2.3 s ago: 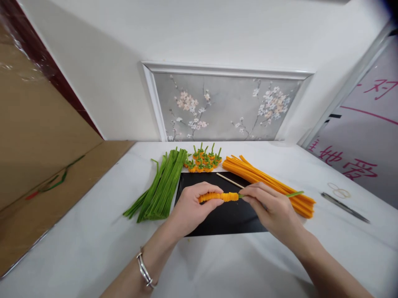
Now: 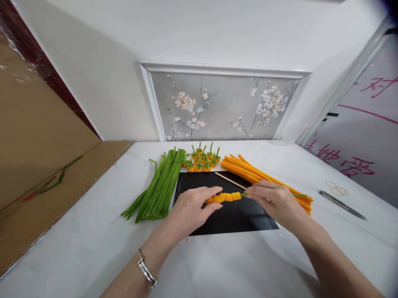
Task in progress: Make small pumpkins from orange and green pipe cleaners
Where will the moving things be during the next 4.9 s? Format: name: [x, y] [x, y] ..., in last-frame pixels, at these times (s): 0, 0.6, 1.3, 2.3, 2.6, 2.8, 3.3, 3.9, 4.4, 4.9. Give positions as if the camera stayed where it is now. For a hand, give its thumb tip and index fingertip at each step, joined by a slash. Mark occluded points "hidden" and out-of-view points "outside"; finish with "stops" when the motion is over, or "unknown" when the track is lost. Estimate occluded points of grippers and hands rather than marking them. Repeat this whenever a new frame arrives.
coiled orange pipe cleaner: [224, 197] [225, 199] [222, 205] [214, 186] [221, 195] [224, 196] [218, 187] [216, 181] [221, 186] [222, 187]
green pipe cleaner: [245, 195] [241, 197] [241, 198] [230, 198] [243, 194] [235, 200] [233, 203] [232, 201] [236, 193] [235, 194]
left hand: [219, 203]/[225, 190] [218, 202]/[227, 198] [216, 188]/[224, 196] [208, 188]/[213, 181] [221, 197]/[228, 184] [229, 215]/[230, 183] [229, 206]/[225, 178] [229, 201]/[218, 170] [236, 202]/[228, 181] [226, 197]/[221, 175]
right hand: [252, 193]/[244, 196] [242, 198]/[236, 196] [245, 197]/[238, 198] [226, 222]/[215, 220] [244, 199]/[232, 199] [241, 201]/[229, 198] [237, 206]/[232, 211] [240, 206]/[236, 212] [238, 203]/[230, 207] [236, 209]/[226, 207]

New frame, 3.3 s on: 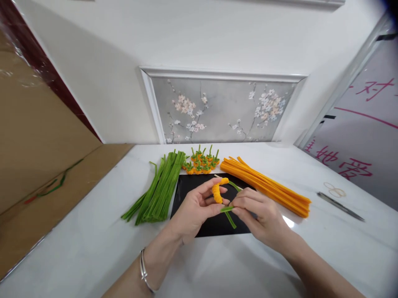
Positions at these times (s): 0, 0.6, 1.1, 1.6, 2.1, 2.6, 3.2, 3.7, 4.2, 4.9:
green pipe cleaner: [231, 205] [230, 203] [234, 195] [233, 196] [237, 188] [238, 189] [239, 189] [235, 186] [238, 187] [239, 187]
left hand: [228, 208]/[223, 180] [227, 203]/[217, 173] [234, 204]/[227, 183] [224, 199]/[220, 178] [226, 199]/[221, 183] [220, 192]/[218, 181] [218, 188]/[214, 185] [219, 191]/[213, 184] [222, 194]/[220, 185] [219, 192]/[217, 186]
right hand: [236, 208]/[230, 213] [238, 208]/[235, 214] [236, 205]/[228, 209] [234, 211]/[224, 209] [234, 213]/[226, 212] [232, 218]/[226, 218] [234, 214]/[227, 215] [234, 207]/[228, 213] [231, 210]/[227, 214] [232, 211]/[225, 208]

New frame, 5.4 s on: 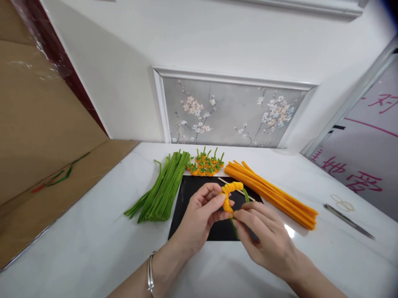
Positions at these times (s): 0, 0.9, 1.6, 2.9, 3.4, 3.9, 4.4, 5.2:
coiled orange pipe cleaner: [227, 194] [230, 195] [239, 218] [225, 225] [226, 217] [228, 206] [234, 198] [232, 203]
green pipe cleaner: [245, 195] [247, 195] [233, 242] [219, 226] [234, 206] [236, 203] [247, 199] [220, 207]
left hand: [226, 193]/[222, 194] [231, 195]/[227, 195] [239, 210]/[236, 212] [233, 204]/[232, 219] [235, 209]/[235, 222] [228, 199]/[228, 198] [231, 209]/[229, 186] [225, 198]/[229, 199]
right hand: [240, 220]/[232, 221] [241, 218]/[230, 209] [237, 208]/[234, 214] [235, 211]/[227, 209] [249, 202]/[239, 205] [241, 206]/[228, 198] [245, 204]/[241, 195] [244, 201]/[239, 200]

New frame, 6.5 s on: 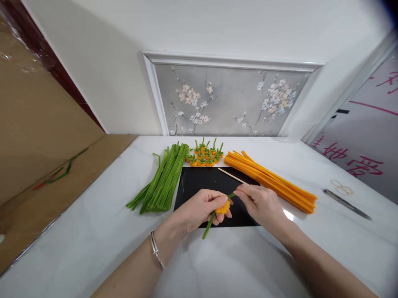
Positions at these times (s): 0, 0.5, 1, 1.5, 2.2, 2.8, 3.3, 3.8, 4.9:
coiled orange pipe cleaner: [222, 207] [222, 191] [227, 191] [229, 195] [227, 191] [229, 192] [228, 189] [228, 191] [222, 188]
green pipe cleaner: [231, 196] [235, 187] [236, 192] [237, 195] [238, 189] [241, 206] [241, 190] [243, 210] [240, 188]
left hand: [231, 198]/[232, 211] [227, 198]/[230, 181] [229, 197]/[233, 182] [231, 201]/[234, 180] [229, 195]/[231, 185] [232, 196]/[229, 191] [231, 193]/[226, 190] [233, 194]/[227, 192] [236, 200]/[228, 178]
right hand: [237, 191]/[239, 199] [242, 188]/[239, 192] [238, 195]/[231, 197] [241, 196]/[237, 201] [243, 191]/[236, 185] [234, 192]/[232, 198] [237, 192]/[232, 187] [236, 188]/[232, 196] [240, 189]/[234, 191]

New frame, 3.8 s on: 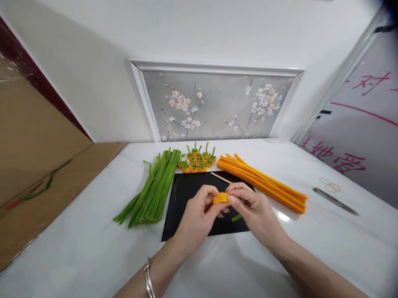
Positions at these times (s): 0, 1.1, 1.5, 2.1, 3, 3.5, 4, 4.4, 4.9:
coiled orange pipe cleaner: [221, 199] [215, 196] [217, 200] [216, 198] [222, 201] [217, 203] [216, 207] [217, 206] [223, 206]
green pipe cleaner: [236, 218] [233, 194] [229, 196] [231, 196] [228, 220] [231, 216] [231, 204] [223, 202] [229, 198]
left hand: [226, 201]/[220, 200] [229, 208]/[220, 185] [226, 208]/[226, 193] [223, 207]/[222, 194] [227, 209]/[225, 190] [227, 211]/[223, 199] [221, 213]/[228, 208] [218, 201]/[218, 199] [223, 202]/[229, 201]
right hand: [228, 195]/[225, 203] [233, 196]/[227, 198] [236, 196]/[233, 204] [239, 195]/[235, 202] [230, 194]/[238, 213] [224, 199]/[231, 215] [227, 204]/[227, 211] [233, 203]/[232, 215] [236, 196]/[230, 201]

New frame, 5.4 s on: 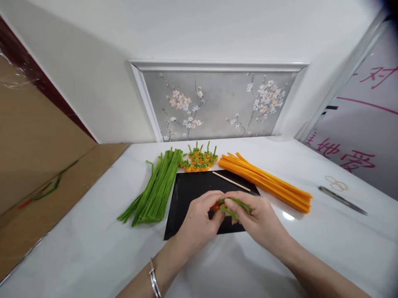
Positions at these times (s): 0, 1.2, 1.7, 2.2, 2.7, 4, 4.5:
coiled orange pipe cleaner: [217, 206] [222, 200] [218, 197] [224, 194] stops
green pipe cleaner: [231, 206] [227, 200] [223, 198] [236, 208] [240, 213] [242, 205] [239, 221]
left hand: [222, 207]/[232, 201] [222, 198]/[221, 200] [217, 192]/[214, 197] [215, 200]/[221, 195] [218, 202]/[227, 204] [229, 206]/[227, 189] [225, 206]/[226, 195]
right hand: [227, 202]/[219, 202] [235, 202]/[231, 206] [233, 201]/[227, 200] [235, 199]/[232, 206] [232, 198]/[233, 200] [239, 205]/[230, 204] [238, 216]/[224, 221]

